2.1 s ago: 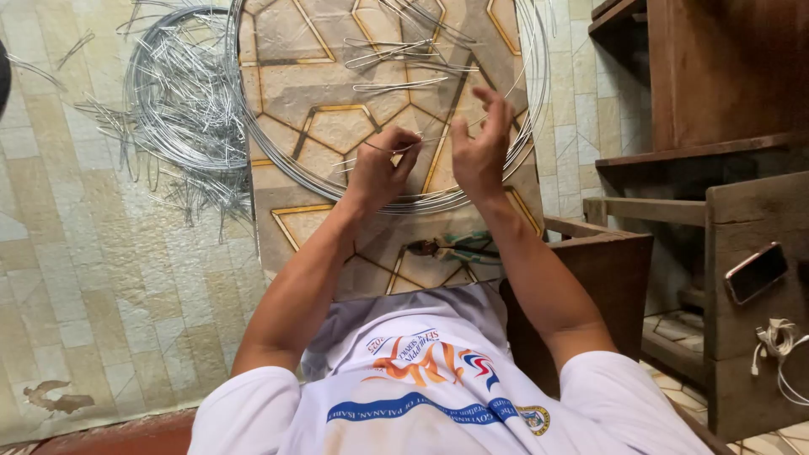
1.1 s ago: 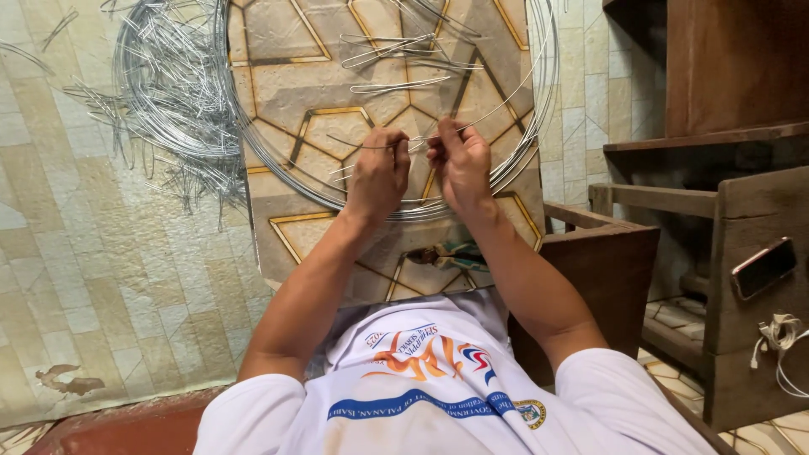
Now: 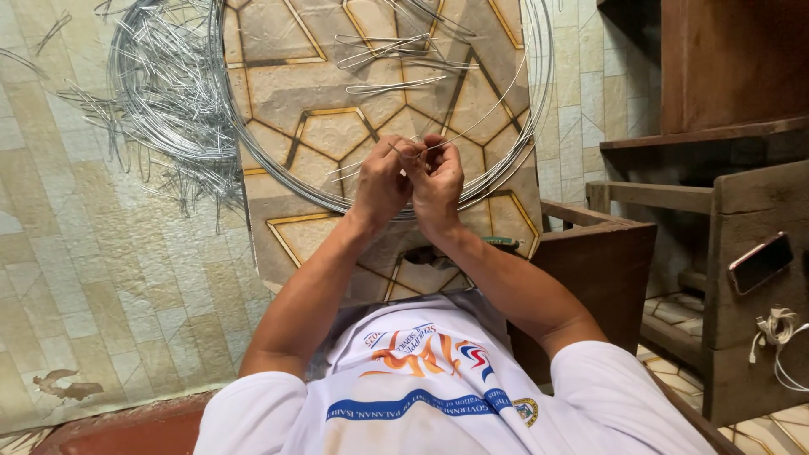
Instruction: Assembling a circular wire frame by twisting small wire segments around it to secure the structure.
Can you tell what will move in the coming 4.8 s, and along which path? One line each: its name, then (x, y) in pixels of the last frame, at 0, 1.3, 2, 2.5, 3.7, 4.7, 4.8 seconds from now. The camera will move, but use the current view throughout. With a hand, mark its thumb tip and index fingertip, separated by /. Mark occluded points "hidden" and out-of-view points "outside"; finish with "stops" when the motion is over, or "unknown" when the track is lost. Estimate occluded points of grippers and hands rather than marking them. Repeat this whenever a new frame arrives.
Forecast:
left hand: (414, 160)/(423, 153) (439, 131)/(432, 129) (479, 143)/(467, 157) (481, 141)/(475, 148) (473, 144)/(469, 144) (478, 148)/(475, 149) (469, 144)/(472, 146)
right hand: (405, 152)/(430, 138) (437, 135)/(431, 143) (443, 156)/(450, 160) (446, 158)/(441, 153) (466, 157)/(457, 162) (448, 157)/(444, 158) (432, 173)/(438, 168)

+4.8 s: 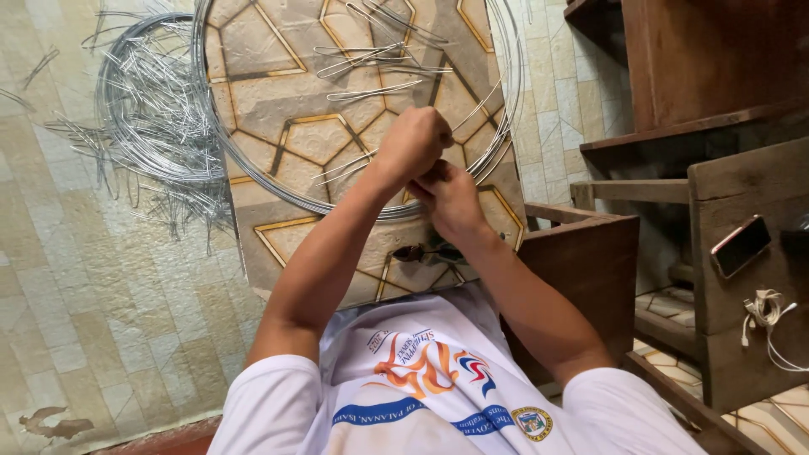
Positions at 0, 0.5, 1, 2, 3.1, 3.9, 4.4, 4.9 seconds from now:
green-handled cutting pliers: (439, 254) (439, 254) (439, 254) (439, 254) (447, 200) (436, 189) stops
left hand: (445, 142)/(448, 143) (389, 191)/(387, 192) (357, 190)/(361, 188) (381, 148)/(377, 152) stops
right hand: (412, 172)/(417, 167) (530, 86)/(533, 90) (511, 103)/(519, 91) (414, 146)/(414, 140) (456, 201)/(453, 218) (443, 190)/(440, 209) (440, 193)/(439, 214) (436, 196)/(440, 213)

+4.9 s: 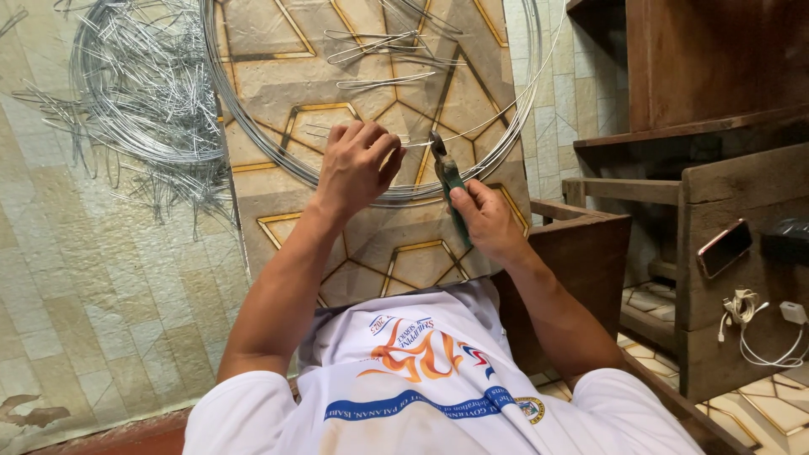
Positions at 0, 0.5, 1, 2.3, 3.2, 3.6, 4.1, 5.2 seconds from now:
large silver wire coil: (372, 66) (370, 63) (372, 63) (373, 58) (373, 74) (374, 80) (377, 86) (393, 77)
green-handled cutting pliers: (451, 186) (452, 196) (460, 209) (450, 206) (451, 209) (451, 210) (451, 210) (434, 233)
left hand: (399, 146)/(395, 149) (421, 161)/(418, 166) (427, 180)/(424, 180) (422, 178)/(413, 184) (413, 183)/(443, 169) (417, 185)/(449, 169) (415, 188)/(445, 172) (417, 205)/(441, 189)
right hand: (453, 192)/(455, 210) (435, 215)/(453, 192) (450, 231)/(452, 218) (435, 230)/(457, 240) (434, 225)/(458, 238) (435, 219)/(460, 234) (438, 225)/(463, 236) (443, 265)/(439, 227)

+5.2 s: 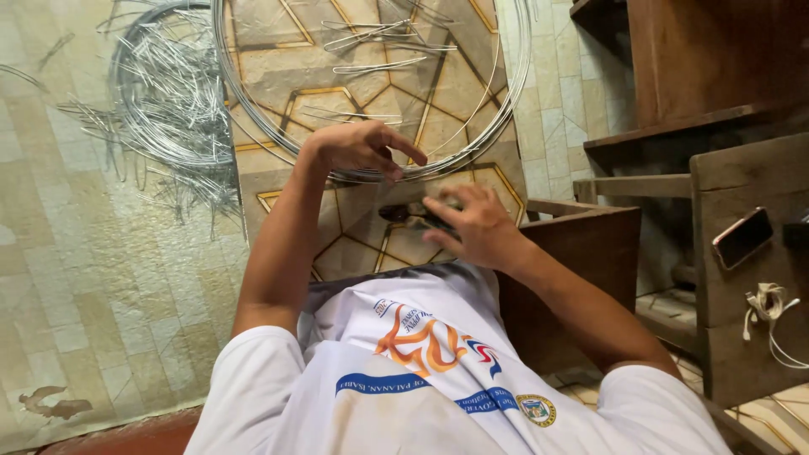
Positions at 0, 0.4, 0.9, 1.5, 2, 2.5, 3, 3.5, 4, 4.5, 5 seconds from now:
large silver wire coil: (372, 51) (377, 48) (377, 41) (372, 40) (370, 41) (361, 34) stops
short folded wire segment: (354, 115) (354, 116) (355, 117) (355, 119) (308, 86) (378, 100) stops
left hand: (399, 176)/(424, 162) (394, 153)/(426, 127) (396, 94)/(394, 93) (388, 121)/(385, 123) (320, 77)/(313, 68) (344, 90)/(334, 81) (353, 90)/(347, 73) (359, 93)/(358, 78) stops
right hand: (428, 237)/(424, 200) (444, 146)/(445, 145) (444, 143)/(444, 139) (439, 141)/(441, 139) (439, 140)/(441, 138) (405, 103)/(406, 95) (399, 102)/(404, 96) (395, 98)/(402, 88) (393, 100)/(400, 93) stops

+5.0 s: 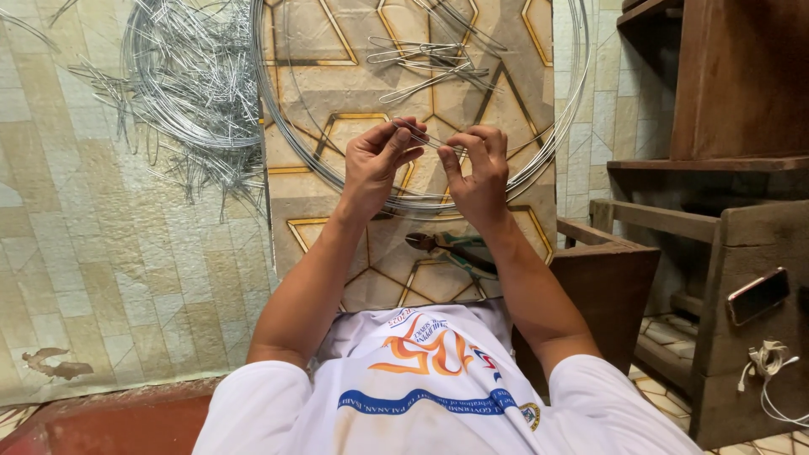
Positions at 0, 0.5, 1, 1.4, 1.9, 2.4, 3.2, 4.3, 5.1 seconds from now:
short folded wire segment: (431, 140) (419, 132) (416, 134) (414, 134) (411, 134) (410, 136) (409, 141) (411, 142) (397, 144)
left hand: (407, 132)/(413, 117) (389, 122)/(393, 109) (378, 116)/(382, 105) (375, 117)/(380, 106) (372, 117)/(376, 105) (373, 119)/(379, 107) (374, 124)/(378, 112) (378, 124)/(383, 113) (441, 155)/(439, 147)
right hand: (443, 147)/(449, 142) (448, 150)/(449, 136) (452, 155)/(456, 138) (462, 151)/(461, 144) (465, 152)/(464, 145) (465, 154)/(460, 151) (471, 156)/(458, 156) (459, 154)/(457, 152) (450, 157)/(449, 160)

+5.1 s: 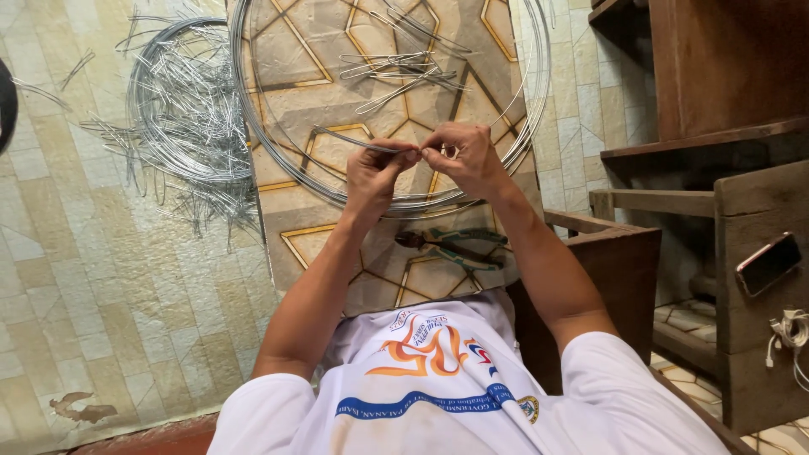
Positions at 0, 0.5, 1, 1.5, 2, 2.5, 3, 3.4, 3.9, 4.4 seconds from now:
short folded wire segment: (370, 147) (371, 146) (370, 147) (409, 155) (344, 142) (408, 123) stops
left hand: (415, 152)/(411, 146) (413, 151)/(412, 145) (410, 151)/(411, 146) (415, 168)/(426, 156) (363, 135)/(367, 130) (399, 154)/(399, 133) (417, 154)/(421, 155) (424, 153)/(427, 151) (424, 158)/(426, 165) (431, 158)/(424, 171)
right hand: (421, 152)/(421, 155) (426, 152)/(420, 150) (426, 152)/(417, 148) (423, 156)/(415, 152) (419, 157)/(416, 156) (420, 157)/(422, 151) (428, 152)/(436, 123) (406, 172)/(460, 141) (414, 156)/(451, 138) (424, 155)/(452, 142)

